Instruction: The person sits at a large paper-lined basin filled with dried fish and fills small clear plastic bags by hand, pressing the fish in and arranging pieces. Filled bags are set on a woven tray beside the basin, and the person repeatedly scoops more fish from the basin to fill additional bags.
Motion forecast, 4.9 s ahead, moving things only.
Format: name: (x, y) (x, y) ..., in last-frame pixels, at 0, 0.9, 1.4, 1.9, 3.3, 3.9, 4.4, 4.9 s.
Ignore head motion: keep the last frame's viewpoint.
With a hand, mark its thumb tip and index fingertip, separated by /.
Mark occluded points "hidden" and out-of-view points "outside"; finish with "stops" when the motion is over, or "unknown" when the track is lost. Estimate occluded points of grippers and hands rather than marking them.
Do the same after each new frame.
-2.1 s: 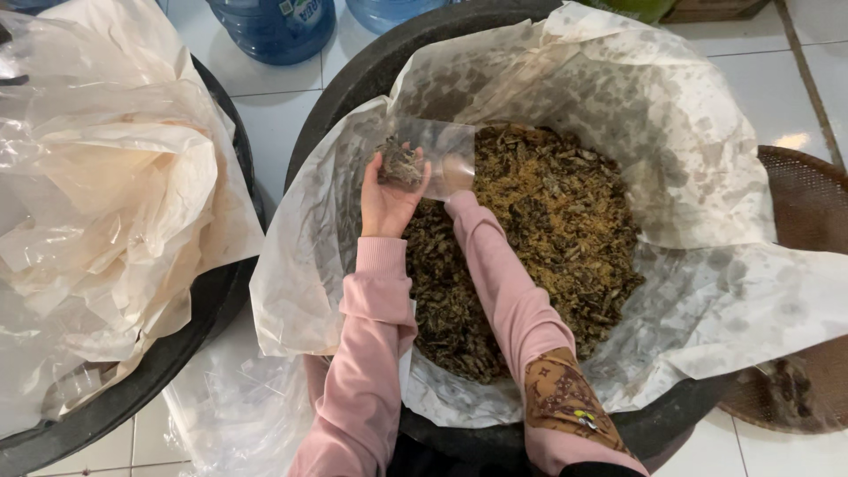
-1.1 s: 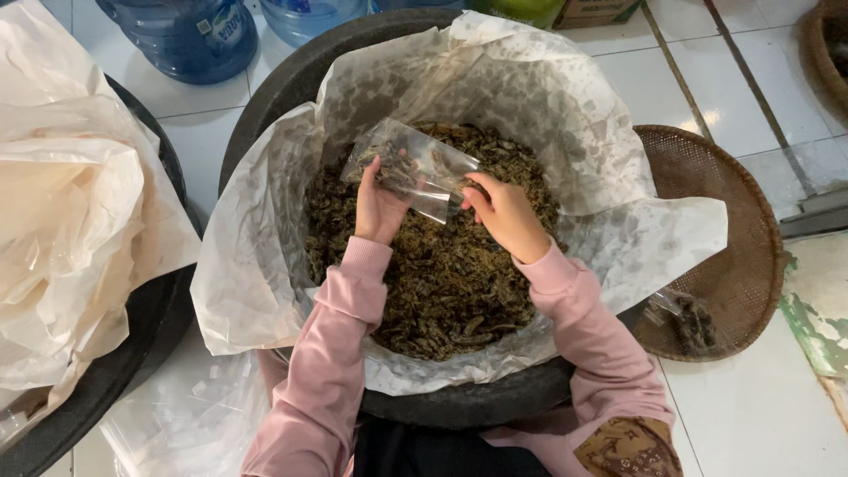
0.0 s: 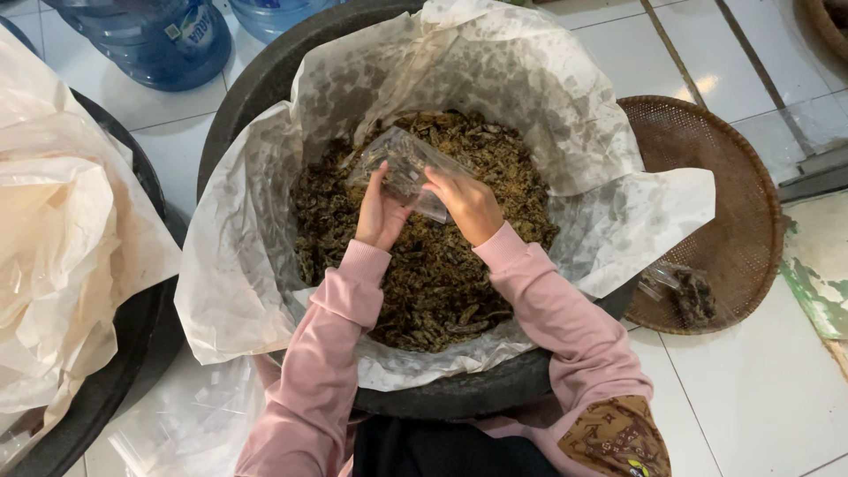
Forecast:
dried fish piece: hidden hidden hidden hidden hidden (451, 174) (433, 156) hidden
left hand: (382, 164)/(399, 159) (376, 159)/(398, 155) (386, 160)/(406, 154) (391, 162)/(411, 156) (373, 167)/(387, 167) (364, 164)/(380, 158) (379, 163)/(397, 158) (386, 174)/(399, 172)
right hand: (427, 189)/(432, 172) (419, 202)/(419, 165) (448, 183)/(438, 158) (452, 178)/(446, 167) (538, 230)/(538, 229) (467, 178)/(473, 171) (454, 174)/(448, 162) (472, 188)/(465, 181)

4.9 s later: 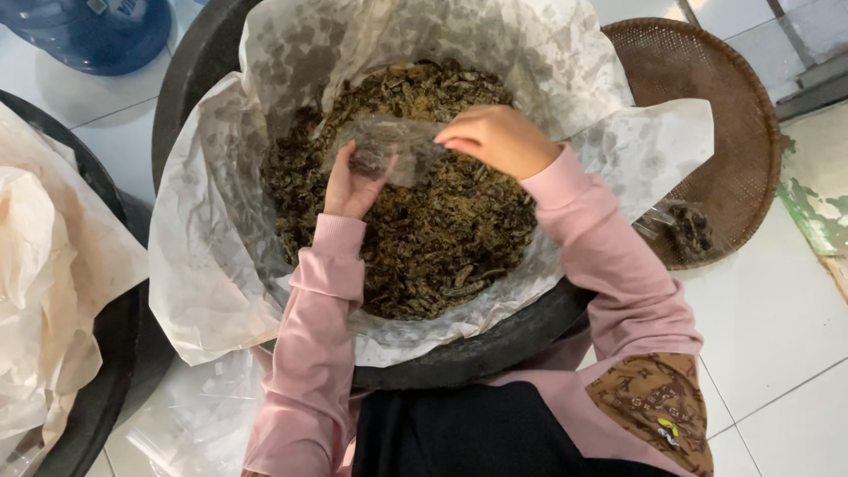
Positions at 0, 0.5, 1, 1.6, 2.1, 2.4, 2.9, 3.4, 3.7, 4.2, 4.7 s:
small clear plastic bag: (387, 150) (367, 142) (364, 141) (356, 139) (368, 139) (356, 125) (348, 120) (334, 112) (327, 111) (336, 109) (338, 119)
dried fish piece: hidden hidden hidden (457, 133) (405, 141) (393, 124) (394, 119) (392, 129) (397, 124) (397, 119) hidden
left hand: (351, 143)/(366, 139) (329, 143)/(345, 140) (325, 143)/(342, 140) (315, 139)/(336, 130) (325, 139)/(344, 131) (317, 133)/(337, 120) (310, 131)/(336, 117) (296, 132)/(319, 111) (290, 133)/(310, 111) (304, 132)/(329, 107) (281, 132)/(307, 106)
right hand: (444, 148)/(435, 142) (536, 166)/(536, 163) (530, 175)/(532, 170) (475, 138)/(481, 130) (420, 151)/(428, 149) (418, 127)/(423, 129) (425, 123)/(436, 131) (412, 130)/(423, 141) (421, 130)/(431, 137) (395, 122)/(408, 126) (382, 127)/(377, 106)

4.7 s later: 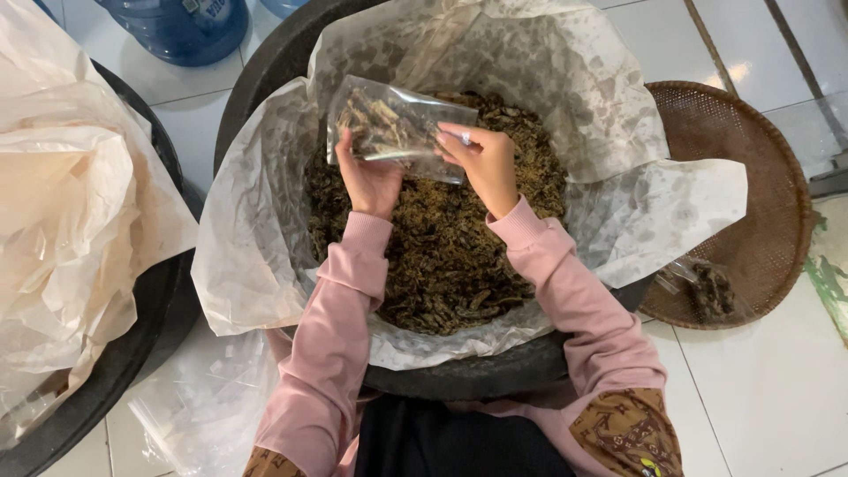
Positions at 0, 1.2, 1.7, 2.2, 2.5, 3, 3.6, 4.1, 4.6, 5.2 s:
small clear plastic bag: (401, 127) (423, 140) (441, 147) (468, 172) (464, 170) (463, 168) (457, 164) (453, 164) (452, 162) (446, 163)
left hand: (348, 131)/(374, 113) (390, 136)/(407, 128) (410, 146)/(430, 139) (424, 163)/(452, 159) (419, 161)/(447, 157) (414, 160)/(443, 154) (411, 159)/(437, 150) (406, 158)/(435, 149) (404, 157)/(433, 146) (397, 157)/(427, 148)
right hand: (441, 139)/(439, 121) (461, 146)/(462, 146) (473, 161)/(472, 144) (585, 188)/(571, 190) (556, 236)/(558, 228) (540, 234)/(540, 224) (542, 232)/(549, 225) (521, 288)/(522, 273) (517, 290)/(514, 284) (513, 288)/(510, 283)

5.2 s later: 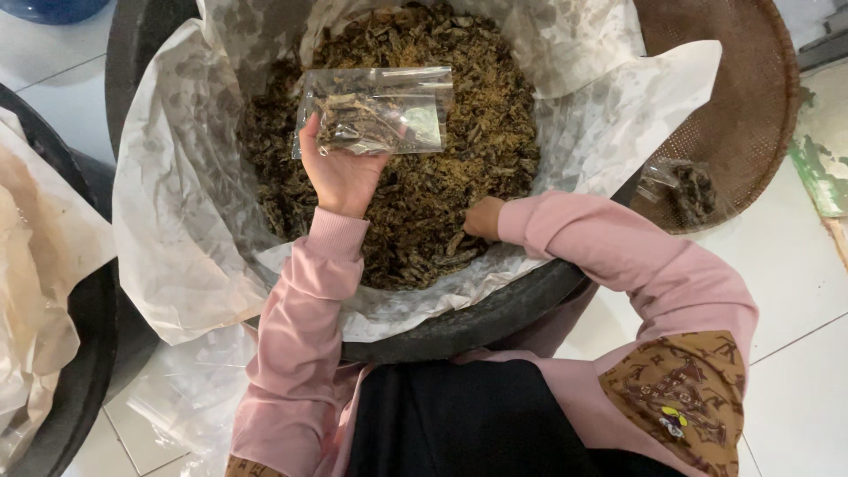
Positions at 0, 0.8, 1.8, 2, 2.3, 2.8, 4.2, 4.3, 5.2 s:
small clear plastic bag: (374, 113) (367, 109) (361, 105) (361, 103) (358, 104) (364, 110) (319, 89) stops
dried fish piece: hidden (455, 240) (402, 88) (393, 75) hidden hidden hidden hidden hidden
dried fish piece: hidden hidden hidden hidden hidden hidden hidden (443, 245) (418, 74)
left hand: (311, 118)/(348, 97) (304, 117)/(337, 94) (296, 112)/(335, 86) (298, 112)/(338, 90) (302, 112)/(341, 90) (313, 111)/(350, 93) (262, 105)/(288, 88) (260, 104)/(287, 86) (257, 105)/(285, 81)
right hand: (483, 234)/(480, 229) (475, 228)/(474, 223) (438, 99)/(441, 84) (424, 91)/(434, 80) (405, 106)/(425, 99) (413, 119)/(408, 99) (464, 235)/(466, 232) (461, 233)/(463, 228) (442, 98)/(447, 66)

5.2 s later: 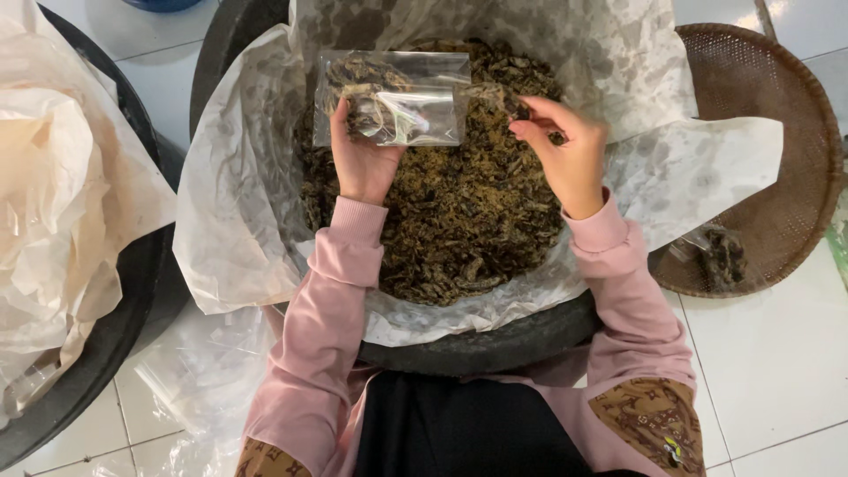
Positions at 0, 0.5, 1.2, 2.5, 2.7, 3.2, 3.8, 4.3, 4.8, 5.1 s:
small clear plastic bag: (392, 98) (420, 111) (424, 115) (386, 94) (386, 90) (386, 94) (372, 94) (418, 116) (412, 113) (391, 95)
dried fish piece: hidden hidden hidden hidden hidden (491, 113) (441, 92) (457, 111) hidden hidden
left hand: (341, 105)/(367, 88) (372, 106)/(407, 96) (383, 109)/(421, 101) (333, 101)/(361, 81) (334, 98)/(362, 83) (338, 99)/(368, 82) (314, 104)/(349, 79) (372, 110)/(410, 99) (366, 110)/(402, 96) (340, 102)/(370, 86)
right hand: (514, 123)/(524, 95) (467, 127)/(464, 104) (469, 123)/(456, 104) (466, 290)/(464, 273) (462, 271)/(459, 258) (529, 113)/(533, 107) (480, 100)/(485, 100) (470, 113)/(488, 124) (472, 120)/(460, 102) (481, 112)/(487, 108)

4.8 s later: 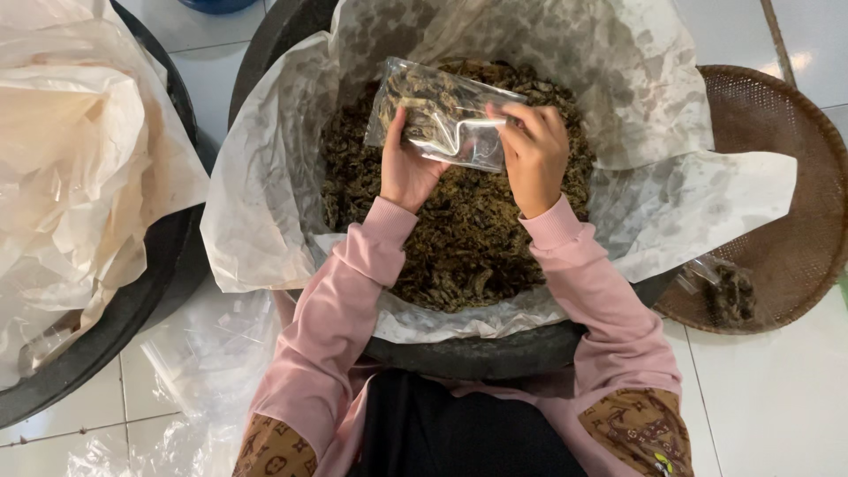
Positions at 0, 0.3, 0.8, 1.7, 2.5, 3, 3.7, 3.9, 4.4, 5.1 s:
small clear plastic bag: (443, 115) (423, 99) (391, 84) (393, 85) (406, 100) (432, 107) (427, 105) (429, 107) (437, 109) (731, 208)
dried fish piece: hidden hidden hidden hidden (446, 85) (476, 84) hidden hidden hidden hidden
left hand: (400, 109)/(434, 100) (376, 100)/(404, 89) (337, 94)/(366, 76) (344, 87)/(376, 71) (372, 102)/(398, 90) (396, 106)/(427, 96) (394, 105)/(423, 96) (396, 108)/(426, 98) (407, 111)/(432, 105) (553, 239)/(578, 219)
right hand: (498, 126)/(489, 107) (507, 120)/(513, 116) (483, 272)/(482, 270) (475, 283)/(477, 267) (467, 99)/(472, 86) (496, 95)/(511, 113) (478, 110)/(480, 98) (475, 109)/(477, 97) (482, 118)/(479, 99) (840, 226)/(831, 201)

